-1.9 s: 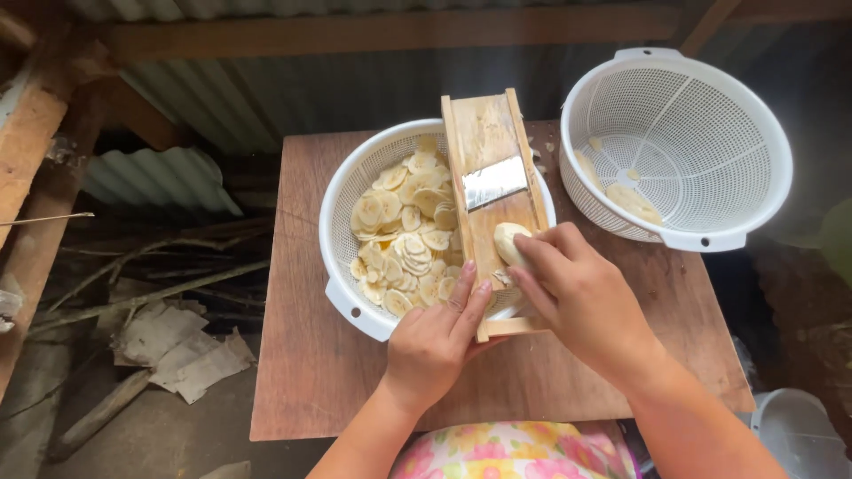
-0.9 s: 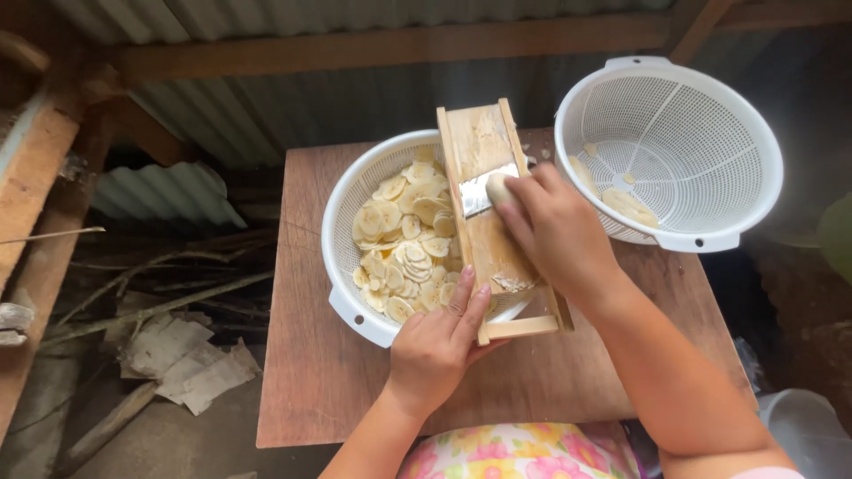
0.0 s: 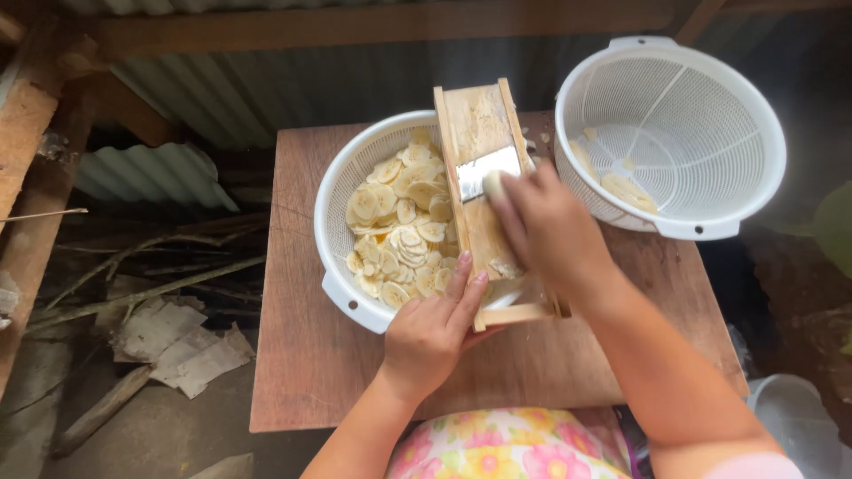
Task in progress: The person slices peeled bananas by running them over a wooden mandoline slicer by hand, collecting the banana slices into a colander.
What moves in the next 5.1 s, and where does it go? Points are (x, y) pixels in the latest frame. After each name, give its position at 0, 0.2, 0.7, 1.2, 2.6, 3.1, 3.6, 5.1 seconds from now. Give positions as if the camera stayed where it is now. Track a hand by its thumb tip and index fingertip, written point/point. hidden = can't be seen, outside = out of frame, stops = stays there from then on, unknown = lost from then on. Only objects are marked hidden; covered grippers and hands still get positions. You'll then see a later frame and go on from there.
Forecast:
peeled banana piece: (495, 186) (490, 157) (491, 150) (498, 180) (492, 159) (490, 151) (498, 183) (496, 172)
right hand: (498, 203)/(503, 188) (489, 167)/(492, 154) (491, 161)/(496, 148) (499, 191)/(505, 181) (489, 166)/(498, 162) (490, 160)/(500, 162) (498, 192)/(508, 194) (497, 180)/(502, 175)

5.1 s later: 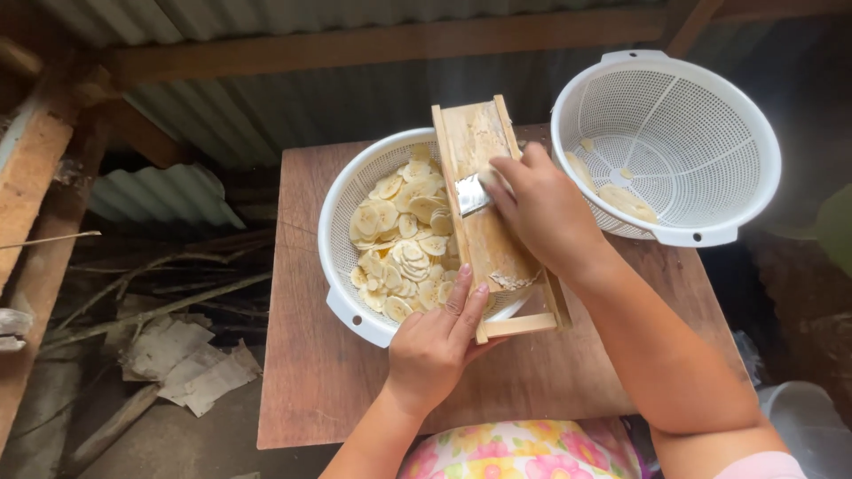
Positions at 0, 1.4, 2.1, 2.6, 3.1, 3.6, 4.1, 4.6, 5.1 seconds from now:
peeled banana piece: (489, 178) (502, 221) (502, 198) (504, 231) (494, 196) (496, 155) (497, 179) (501, 222) (502, 217)
right hand: (490, 187)/(495, 181) (515, 259)/(503, 219) (509, 219)/(502, 186) (513, 256)/(500, 220) (504, 219)/(491, 186) (498, 174)/(489, 144) (502, 199)/(492, 172) (511, 249)/(498, 220) (507, 238)/(497, 206)

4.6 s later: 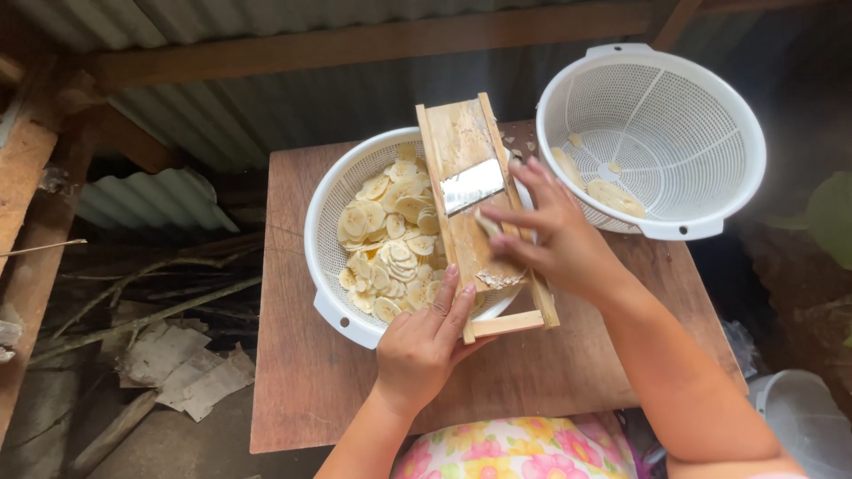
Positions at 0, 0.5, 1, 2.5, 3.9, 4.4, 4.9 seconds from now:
peeled banana piece: (487, 222) (488, 216) (484, 169) (479, 198) (476, 173) (478, 206) (475, 176)
right hand: (498, 249)/(484, 220) (494, 237)/(483, 206) (485, 183)/(480, 155) (484, 221)/(478, 193) (475, 183)/(472, 159) (483, 220)/(473, 200) (476, 186)/(469, 165)

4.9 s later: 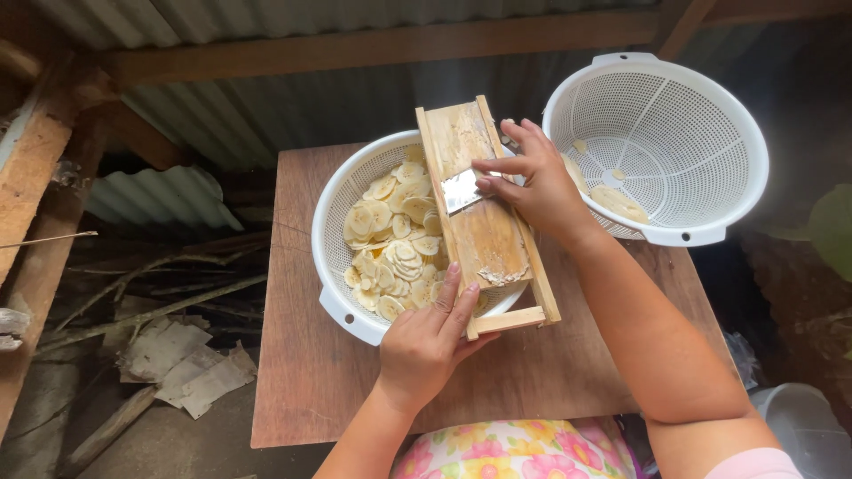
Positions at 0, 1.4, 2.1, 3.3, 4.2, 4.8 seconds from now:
wooden mandoline slicer: (481, 214) (481, 213) (482, 213) (396, 190) (410, 193) (470, 232)
white colander of banana slices: (425, 236) (425, 236) (425, 236) (428, 232) (448, 237) (448, 237)
peeled banana piece: (481, 176) (486, 201) hidden hidden hidden hidden
whole peeled banana: (619, 204) (619, 204) (619, 204) (619, 204) (619, 204) (619, 184)
left hand: (489, 330)/(472, 283) (491, 329)/(472, 281) (492, 330)/(471, 282) (349, 309)/(325, 257) (373, 330)/(343, 266) (453, 360)/(438, 312)
right hand: (481, 186)/(475, 165) (491, 213)/(494, 200) (475, 137)/(490, 84) (455, 340)/(447, 298) (504, 217)/(467, 198) (616, 211)/(624, 183)

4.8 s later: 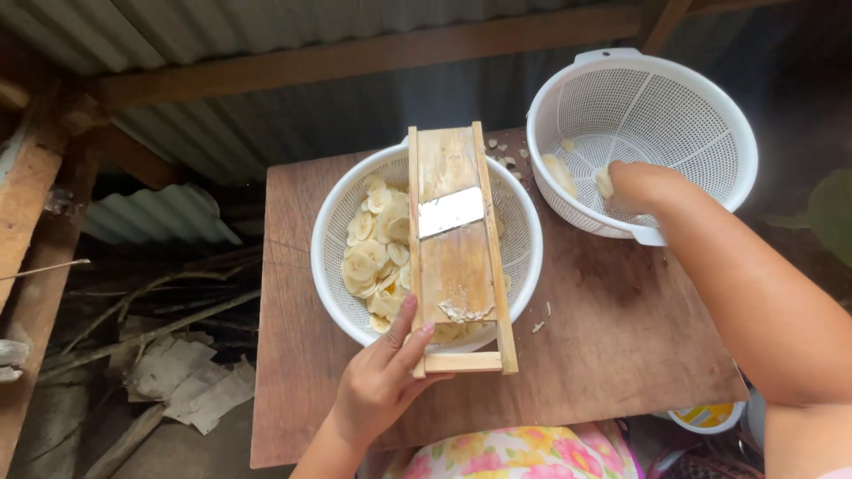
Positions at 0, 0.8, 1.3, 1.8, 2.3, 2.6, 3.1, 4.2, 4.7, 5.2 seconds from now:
wooden mandoline slicer: (455, 243) (467, 235) (472, 235) (470, 239) (471, 242) (472, 241) (478, 242) stops
whole peeled banana: (608, 185) (580, 224) (551, 235) (507, 264) (473, 201) (493, 256) (495, 268) (493, 258) (479, 224) (473, 184)
left hand: (444, 372)/(426, 325) (456, 375)/(445, 321) (497, 380)/(468, 319) (488, 376)/(466, 317) (492, 374)/(470, 322) (493, 375)/(469, 312) stops
right hand: (607, 211)/(614, 182) (588, 200)/(556, 210) (568, 230)/(564, 188) (517, 287)/(511, 245) (486, 209)/(475, 182) (510, 281)/(499, 248) (506, 288)/(499, 256) (502, 281)/(501, 252) (487, 239)/(496, 225) (471, 190)/(482, 176)

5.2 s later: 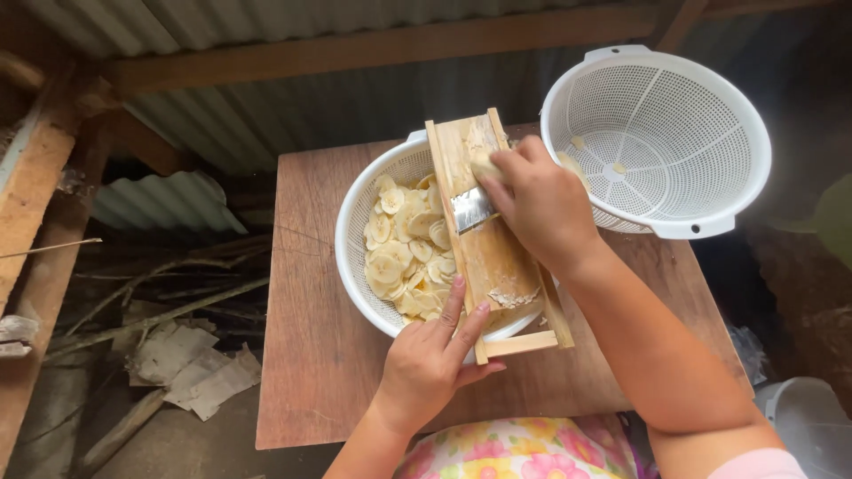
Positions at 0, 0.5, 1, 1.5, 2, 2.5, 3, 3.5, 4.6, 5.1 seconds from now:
whole peeled banana: (487, 169) (486, 161) (494, 199) (508, 256) (516, 264) (497, 216) (489, 174) (485, 156) (500, 196) (512, 254)
right hand: (483, 178)/(494, 164) (484, 171)/(494, 159) (495, 210)/(507, 201) (510, 272)/(518, 258) (521, 289)/(520, 263) (505, 239)/(510, 222) (484, 185)/(497, 181) (481, 162)/(493, 154) (497, 210)/(507, 198) (517, 281)/(519, 254)

